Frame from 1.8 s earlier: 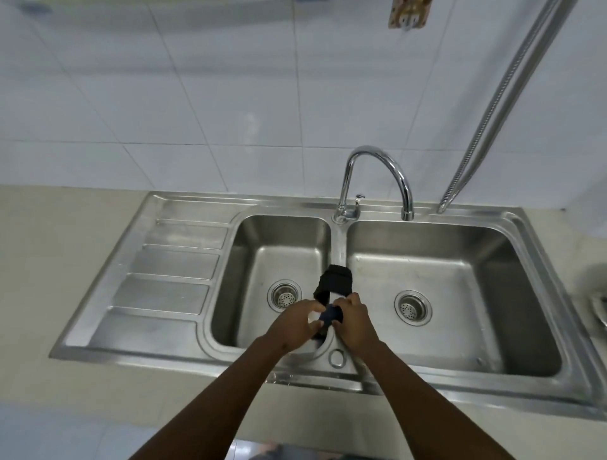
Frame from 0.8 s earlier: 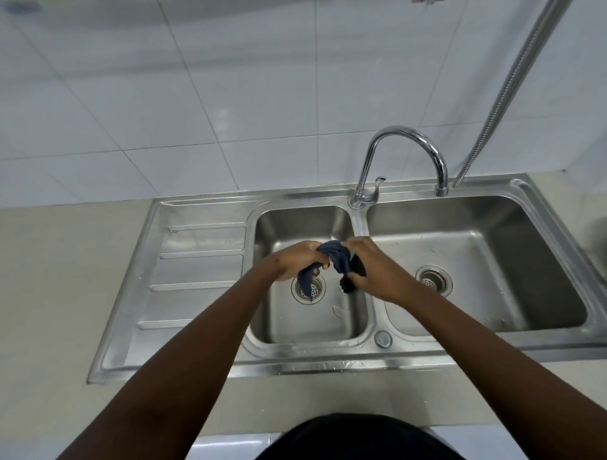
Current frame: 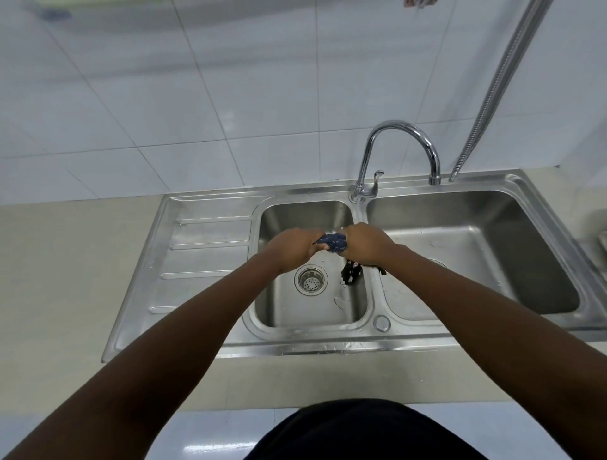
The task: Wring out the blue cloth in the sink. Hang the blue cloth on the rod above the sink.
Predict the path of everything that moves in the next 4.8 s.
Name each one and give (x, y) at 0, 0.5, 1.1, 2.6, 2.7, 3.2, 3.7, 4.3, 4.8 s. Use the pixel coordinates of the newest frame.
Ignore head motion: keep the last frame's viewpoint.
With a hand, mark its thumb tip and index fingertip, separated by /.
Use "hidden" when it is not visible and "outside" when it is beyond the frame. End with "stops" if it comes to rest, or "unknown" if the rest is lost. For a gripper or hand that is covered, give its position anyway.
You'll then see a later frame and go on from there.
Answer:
blue cloth: (333, 242) (328, 229) (330, 228) (329, 238) (330, 239) (333, 244) (350, 249) (338, 248) (324, 217)
left hand: (325, 242)/(321, 242) (323, 228)/(319, 244) (321, 228)/(319, 222) (313, 240)/(310, 236) (317, 239)/(311, 235) (322, 240)/(322, 235) (319, 222)/(320, 237) (321, 217)/(319, 221) (256, 191)/(273, 188)
right hand: (336, 250)/(344, 248) (345, 230)/(334, 220) (330, 233)/(351, 239) (325, 256)/(335, 256) (324, 254)/(330, 255) (349, 222)/(341, 233) (351, 215)/(351, 224) (358, 233)/(361, 227) (393, 183)/(386, 188)

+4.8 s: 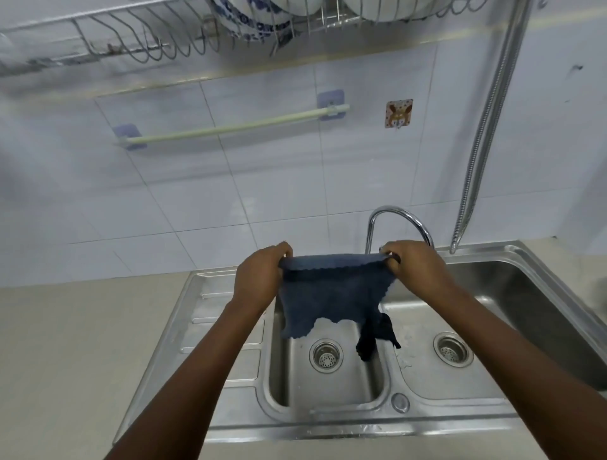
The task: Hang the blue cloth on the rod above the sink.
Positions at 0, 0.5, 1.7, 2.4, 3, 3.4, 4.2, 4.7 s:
blue cloth: (332, 289) (337, 284) (236, 189) (225, 165) (215, 159) (209, 160) (209, 157) (197, 154)
left hand: (273, 268)/(288, 265) (277, 264)/(287, 266) (146, 156)/(158, 150) (164, 133)/(168, 128) (149, 156)/(149, 126) (155, 161)/(145, 125) (164, 169)/(143, 130) (264, 206)/(257, 186)
right hand: (390, 259)/(384, 263) (383, 253)/(378, 259) (274, 115)/(262, 112) (255, 119)/(259, 127) (231, 118)/(240, 123) (226, 126)/(224, 118) (237, 143)/(229, 123) (301, 204)/(299, 182)

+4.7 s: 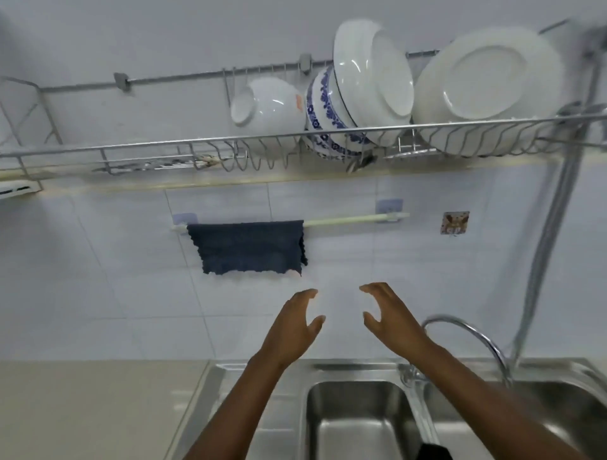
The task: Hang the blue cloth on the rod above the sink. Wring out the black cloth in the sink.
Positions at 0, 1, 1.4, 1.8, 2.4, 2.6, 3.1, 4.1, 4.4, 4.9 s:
black cloth: (433, 452) outside outside outside outside outside (426, 459) (422, 438) (419, 446) (419, 441)
left hand: (325, 314)/(316, 289) outside/(412, 437) outside/(412, 451) outside/(425, 446) (425, 459)/(435, 451) (417, 459)/(426, 456) (420, 445)/(415, 459) (411, 440)/(396, 448) (399, 441)/(384, 433) (402, 437)/(388, 434)
right hand: (363, 313)/(360, 288) outside/(438, 450) outside outside/(467, 455) (469, 457)/(463, 432) outside/(443, 445) outside/(413, 438) (436, 430)/(421, 420) (415, 446)/(423, 441) (416, 444)/(415, 430)

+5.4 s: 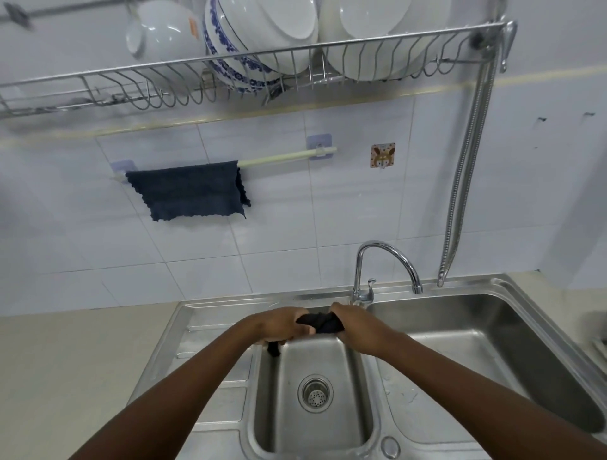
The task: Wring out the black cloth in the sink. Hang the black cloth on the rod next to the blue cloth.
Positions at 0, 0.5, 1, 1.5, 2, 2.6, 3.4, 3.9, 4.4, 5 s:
black cloth: (322, 322) (328, 322) (326, 317) (323, 321) (331, 321) (330, 318) (322, 282) (313, 276) (305, 285) (257, 194)
left hand: (315, 330)/(309, 331) (314, 318)/(313, 314) (307, 318)/(310, 312) (312, 316)/(315, 311) (318, 305)/(319, 310) (301, 298)/(310, 302) (244, 248)/(250, 252) (234, 241)/(240, 239) (221, 253)/(225, 263) (174, 149)/(184, 150)
right hand: (335, 331)/(335, 321) (327, 329)/(339, 330) (324, 330)/(333, 333) (341, 306)/(331, 310) (348, 280)/(347, 293) (366, 250)/(365, 266) (396, 236)/(382, 236) (391, 239)/(375, 236) (373, 236)/(360, 233) (316, 140)/(307, 134)

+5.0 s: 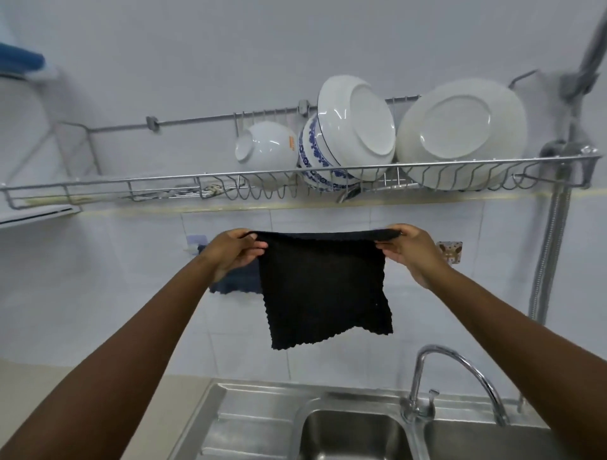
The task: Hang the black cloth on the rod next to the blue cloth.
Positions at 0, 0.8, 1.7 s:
black cloth: (324, 286) (316, 268) (323, 269)
left hand: (254, 237)/(261, 237) (276, 241)/(268, 243) (275, 261)/(281, 244)
right hand: (389, 240)/(380, 233) (355, 238)/(360, 243) (359, 243)/(366, 245)

